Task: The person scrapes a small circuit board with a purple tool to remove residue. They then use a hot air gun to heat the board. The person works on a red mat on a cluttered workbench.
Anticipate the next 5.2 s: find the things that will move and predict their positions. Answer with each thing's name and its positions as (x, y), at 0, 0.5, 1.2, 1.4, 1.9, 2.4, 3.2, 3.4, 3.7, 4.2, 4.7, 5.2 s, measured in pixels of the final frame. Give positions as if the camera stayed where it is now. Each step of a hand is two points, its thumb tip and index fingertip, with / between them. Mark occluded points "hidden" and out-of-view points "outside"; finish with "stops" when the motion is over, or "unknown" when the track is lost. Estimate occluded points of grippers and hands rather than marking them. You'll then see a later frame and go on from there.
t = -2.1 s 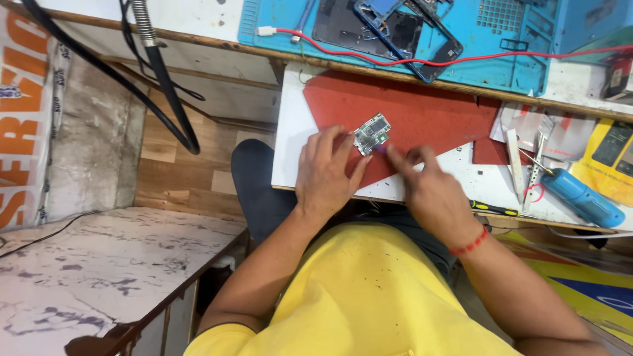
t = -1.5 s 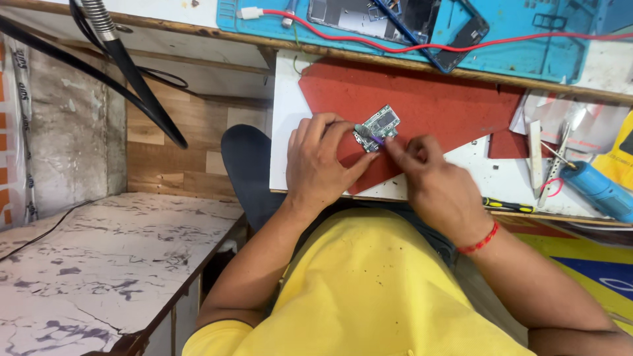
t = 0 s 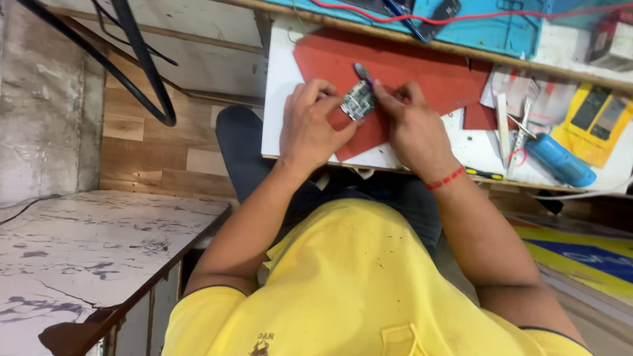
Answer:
small green circuit board: (359, 101) (364, 95) (366, 93) (366, 93) (365, 93) (368, 101) (363, 99) (397, 81) (397, 81) (397, 81) (397, 81) (380, 65)
purple toothbrush: (370, 81) (376, 107) (368, 120) (359, 121) (362, 123) (375, 116) (356, 124) (364, 114) (386, 111) (384, 109) (377, 98) (372, 109)
left hand: (359, 123)/(348, 99) (359, 124)/(345, 94) (361, 125)/(344, 92) (356, 127)/(342, 93) (357, 128)/(344, 97) (361, 131)/(349, 103) (359, 125)/(348, 93) (415, 207)/(410, 160) (462, 243)/(462, 191) (491, 232)/(494, 182) (358, 133)/(333, 97) (355, 129)/(340, 101)
right hand: (400, 114)/(376, 84) (408, 134)/(380, 104) (409, 146)/(376, 121) (398, 146)/(367, 123) (399, 149)/(370, 123) (408, 144)/(382, 114) (392, 148)/(364, 125) (389, 150)/(371, 118) (412, 143)/(393, 113) (408, 139)/(392, 108) (401, 131)/(373, 95) (403, 141)/(377, 110)

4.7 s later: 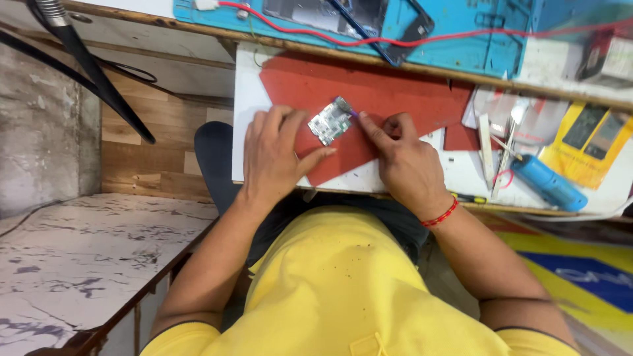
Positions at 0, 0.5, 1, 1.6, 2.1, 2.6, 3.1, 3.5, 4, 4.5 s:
purple toothbrush: (355, 114) (351, 125) (328, 115) (337, 136) (351, 119) (349, 121) (348, 123) (344, 113) (353, 124) (355, 112)
left hand: (334, 151)/(306, 112) (332, 146)/(315, 116) (329, 145)/(312, 109) (327, 145)/(315, 112) (331, 145)/(315, 118) (327, 143)/(313, 118) (328, 146)/(315, 121) (329, 144)/(314, 118) (329, 147)/(313, 118) (322, 145)/(307, 120)
right hand: (381, 149)/(351, 110) (383, 160)/(356, 126) (362, 152)/(331, 114) (374, 160)/(340, 127) (387, 145)/(354, 117) (382, 156)/(348, 118) (385, 155)/(357, 121) (383, 158)/(354, 118) (392, 146)/(362, 115) (391, 147)/(355, 124)

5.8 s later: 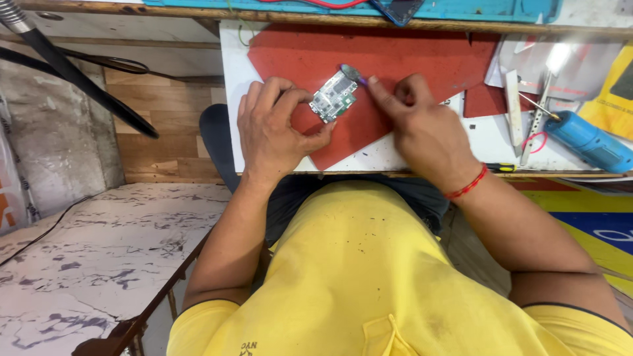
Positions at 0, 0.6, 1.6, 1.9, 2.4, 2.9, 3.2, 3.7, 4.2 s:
purple toothbrush: (363, 81) (343, 86) (355, 93) (360, 83) (354, 103) (358, 89) (358, 87) (361, 90) (358, 84)
right hand: (404, 124)/(371, 88) (389, 130)/(358, 89) (400, 117)/(366, 84) (404, 113)/(366, 86) (408, 115)/(366, 96) (402, 100)/(364, 85) (405, 104)/(365, 93) (410, 97)/(370, 81) (405, 104)/(365, 90)

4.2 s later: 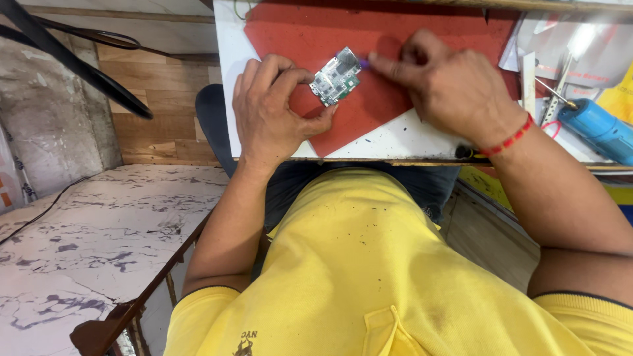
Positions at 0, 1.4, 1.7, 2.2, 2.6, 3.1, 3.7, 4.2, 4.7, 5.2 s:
purple toothbrush: (363, 63) (354, 71) (355, 79) (345, 89) (325, 63) (366, 73) (351, 86) (360, 71) (358, 54) (363, 59)
left hand: (331, 103)/(312, 79) (338, 121)/(336, 99) (338, 120)/(336, 100) (340, 121)/(337, 106) (339, 119)/(334, 107) (339, 114)/(315, 80) (338, 108)/(315, 78) (342, 112)/(318, 82) (335, 107)/(312, 80) (331, 101)/(308, 74)
right hand: (413, 86)/(371, 70) (395, 104)/(360, 71) (396, 110)/(358, 77) (372, 111)/(326, 65) (361, 100)/(322, 55) (395, 117)/(360, 84) (396, 105)/(361, 72) (393, 98)/(365, 62) (391, 94)/(360, 58) (397, 110)/(366, 71)

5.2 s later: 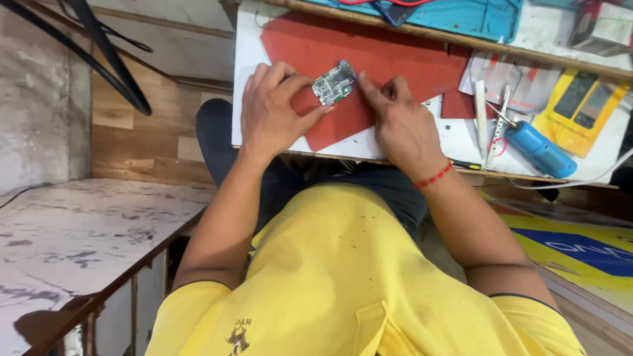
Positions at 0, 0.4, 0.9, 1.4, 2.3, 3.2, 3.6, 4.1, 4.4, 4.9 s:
purple toothbrush: (355, 78) (342, 78) (349, 79) (343, 92) (341, 97) (344, 91) (350, 79) (348, 77) (334, 93) (338, 92)
right hand: (381, 121)/(357, 88) (368, 106)/(338, 67) (385, 109)/(353, 88) (385, 108)/(353, 86) (381, 112)/(349, 91) (374, 117)/(348, 88) (376, 113)/(352, 82) (376, 113)/(353, 84) (364, 131)/(334, 101) (369, 124)/(340, 95)

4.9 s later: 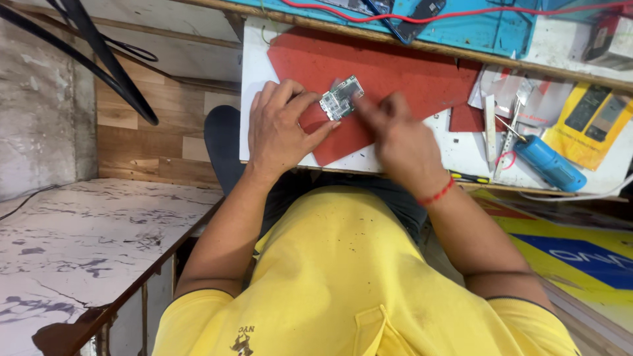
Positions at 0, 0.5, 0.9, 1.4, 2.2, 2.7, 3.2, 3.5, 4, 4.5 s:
purple toothbrush: (352, 99) (349, 99) (365, 83) (349, 101) (354, 96) (357, 95) (341, 101) (338, 100) (353, 117) (342, 118)
left hand: (334, 126)/(319, 99) (335, 126)/(318, 98) (333, 126)/(316, 99) (333, 128)/(316, 101) (336, 129)/(315, 100) (337, 129)/(318, 101) (336, 128)/(316, 100) (337, 126)/(313, 93) (335, 123)/(313, 86) (334, 127)/(317, 96)
right hand: (383, 132)/(355, 102) (387, 126)/(357, 95) (387, 124)/(364, 93) (386, 129)/(360, 97) (385, 123)/(360, 92) (387, 122)/(361, 93) (371, 127)/(344, 102) (375, 130)/(346, 104) (392, 138)/(361, 109) (387, 130)/(355, 105)

